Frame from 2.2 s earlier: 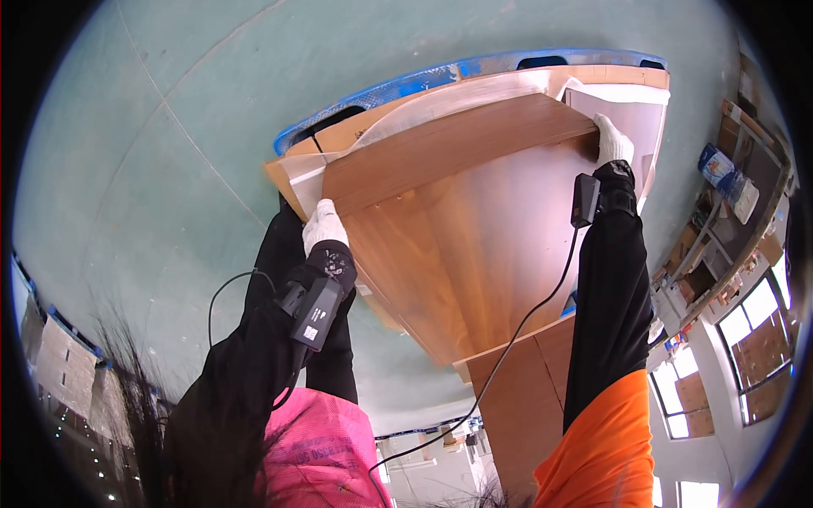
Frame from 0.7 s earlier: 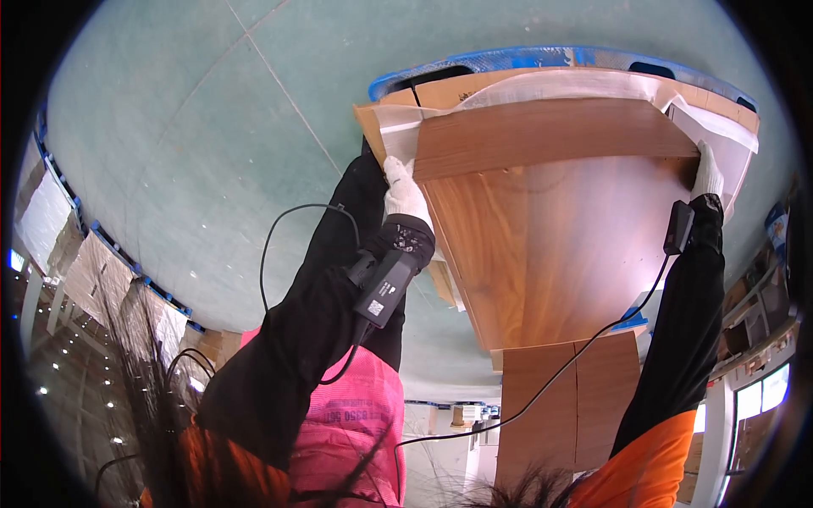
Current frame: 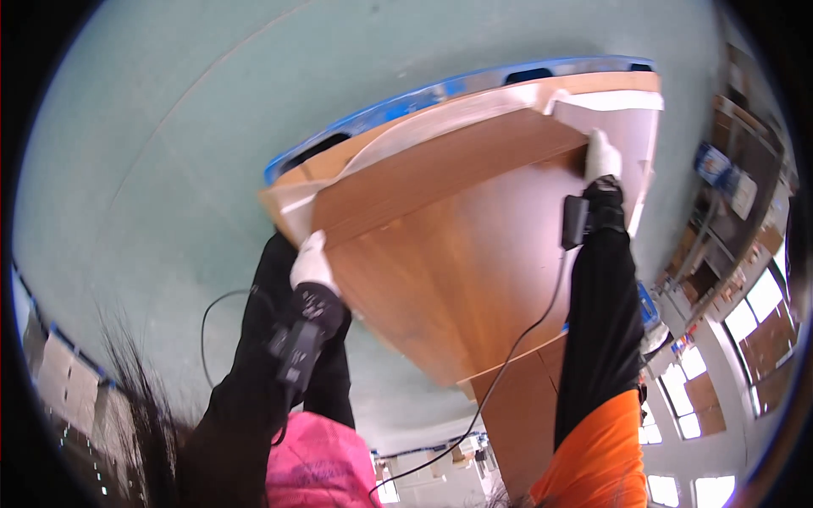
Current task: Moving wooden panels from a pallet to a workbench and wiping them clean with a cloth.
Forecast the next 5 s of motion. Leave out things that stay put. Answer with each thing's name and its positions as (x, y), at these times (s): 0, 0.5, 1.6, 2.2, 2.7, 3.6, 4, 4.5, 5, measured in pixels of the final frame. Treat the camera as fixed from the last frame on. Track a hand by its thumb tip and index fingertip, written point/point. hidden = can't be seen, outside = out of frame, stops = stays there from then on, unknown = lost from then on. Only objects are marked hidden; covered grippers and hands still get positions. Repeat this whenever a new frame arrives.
brown wooden panel: (464, 264) (613, 418) stops
left hand: (310, 226)/(317, 228) (253, 239)/(276, 235) outside outside outside outside (616, 493)/(616, 493) (656, 452)/(655, 452) (679, 420)/(676, 421)
right hand: (594, 130)/(592, 128) (451, 243)/(473, 227) (307, 460)/(298, 453) (332, 466)/(325, 456) (374, 451)/(365, 445) (541, 423)/(536, 417) (604, 401)/(601, 393) (675, 380)/(675, 372) (664, 397)/(661, 395)

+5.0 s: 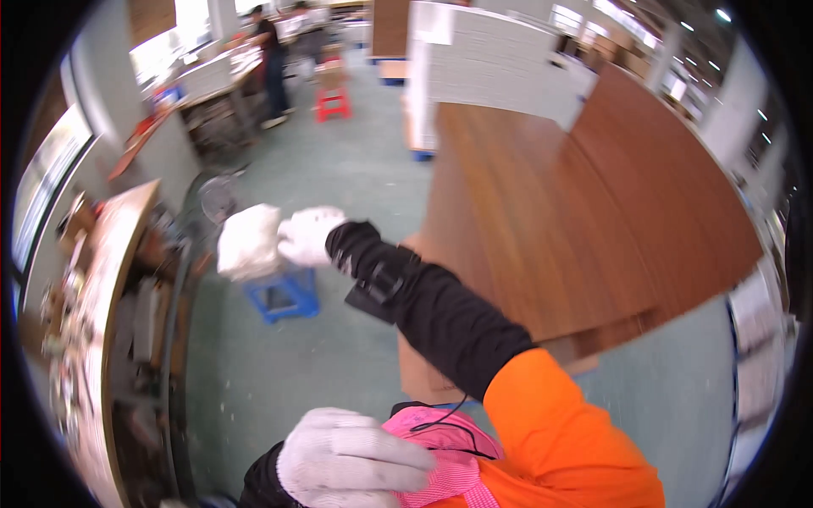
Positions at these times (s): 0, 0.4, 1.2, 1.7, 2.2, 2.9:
brown wooden panel: (540, 216) (540, 216) (527, 207) (523, 242) (516, 227) (494, 229)
left hand: outside/(418, 485) (333, 332)/(347, 327) (430, 166)/(434, 188) (439, 154)/(448, 160) (402, 237)/(416, 240) (396, 155)/(388, 165)
right hand: (292, 247)/(300, 242) (624, 218)/(634, 229) (617, 268)/(632, 278) (545, 384)/(555, 402) (537, 458)/(541, 453) (595, 425)/(577, 435)

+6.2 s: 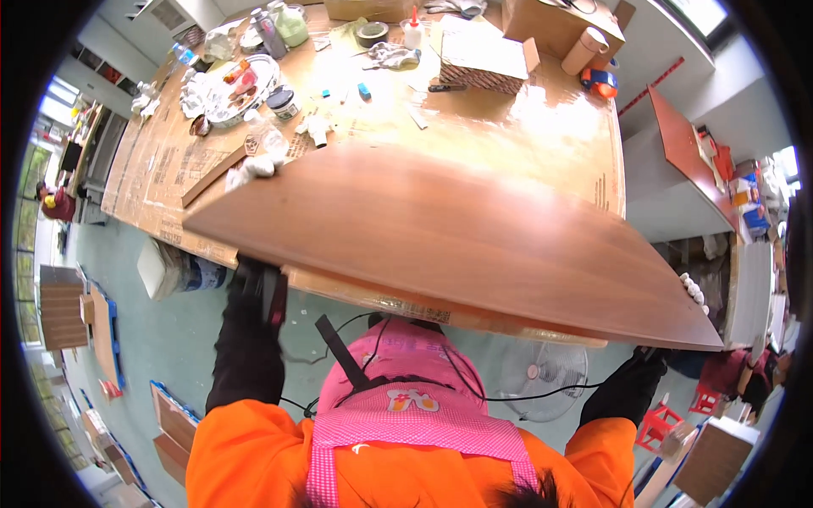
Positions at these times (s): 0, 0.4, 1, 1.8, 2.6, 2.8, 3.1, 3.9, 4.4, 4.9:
brown wooden panel: (451, 241) (470, 265) (477, 279) (491, 267) (449, 251) stops
left hand: (239, 173)/(265, 172) (279, 284)/(299, 264) (309, 289)/(300, 270) (398, 266)/(388, 236) (420, 282)/(403, 247) (422, 282)/(405, 248) (428, 280)/(411, 246) (327, 217)/(332, 214) (361, 164)/(361, 169) (360, 152)/(361, 160)
right hand: (697, 315)/(691, 297) (640, 391)/(637, 366) (526, 335)/(556, 338) unknown

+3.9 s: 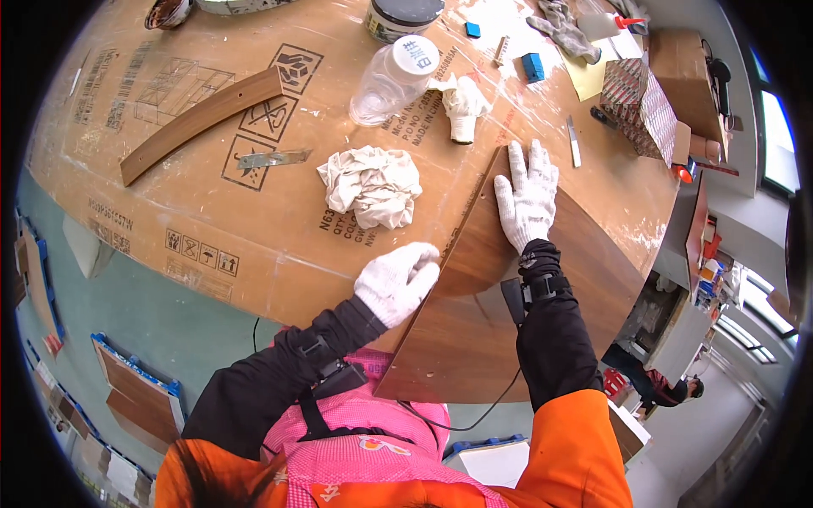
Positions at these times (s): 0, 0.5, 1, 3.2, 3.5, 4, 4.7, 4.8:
small white cloth wad with blue core: (462, 104) (462, 104) (462, 104) (462, 104) (462, 104) (454, 86) (531, 121) (528, 124)
left hand: (435, 268)/(432, 254) (485, 179)/(479, 183) (491, 161)/(482, 168) (476, 202)/(475, 170) (446, 260)/(447, 238) (409, 221)/(403, 219) (453, 200)/(446, 197) (455, 197)/(449, 193)
right hand: (500, 178)/(516, 145) (503, 189)/(506, 161) (512, 178)/(529, 153) (507, 175)/(527, 151) (514, 171)/(529, 149) (455, 112)/(483, 85) (515, 136)/(530, 114) (513, 138)/(530, 116)

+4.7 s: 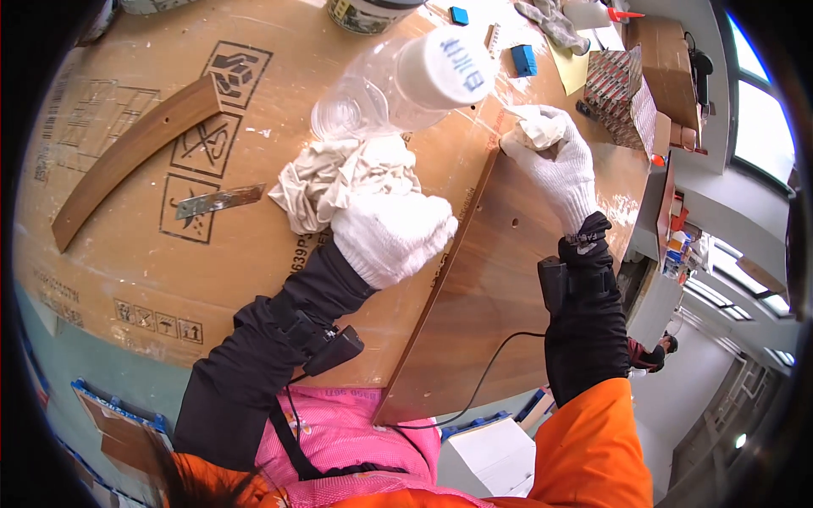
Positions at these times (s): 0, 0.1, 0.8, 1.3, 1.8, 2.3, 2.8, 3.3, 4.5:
small white cloth wad with blue core: (536, 130) (533, 132) (534, 126) (523, 139) (523, 129) (515, 126) (527, 118) (540, 120) (533, 123)
left hand: (448, 227)/(440, 223) (451, 222)/(443, 217) (452, 219)/(437, 216) (441, 219)/(438, 208) (441, 219)/(440, 206) unknown

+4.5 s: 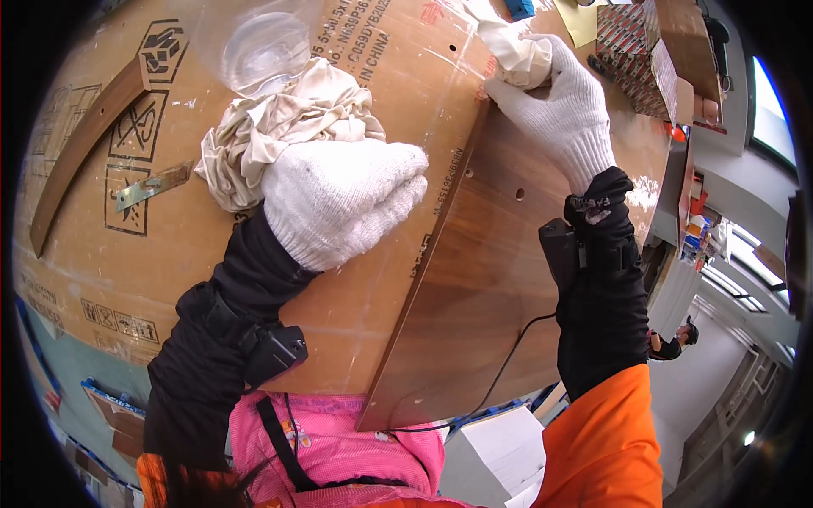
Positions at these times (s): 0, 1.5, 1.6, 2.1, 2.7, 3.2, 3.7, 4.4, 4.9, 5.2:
small white cloth wad with blue core: (518, 53) (387, 307) (467, 161) (418, 277) (380, 344) (348, 357) (341, 383) (319, 467) (318, 460) (398, 389)
left hand: (402, 182)/(410, 164) (395, 147)/(398, 125) (397, 151)/(401, 125) (410, 150)/(402, 149) (346, 272)/(338, 261) (331, 216)/(321, 198) (336, 213)/(329, 187) (347, 193)/(348, 151) (345, 215)/(347, 177) (342, 224)/(331, 209)
right hand: (490, 91)/(509, 66) (420, 286)/(428, 264) (446, 210)/(466, 172) (410, 310)/(425, 285) (376, 358)/(381, 342) (355, 367)/(354, 359) (355, 390)/(350, 383) (345, 446)/(333, 439) (342, 447)/(333, 437) (373, 410)/(390, 383)

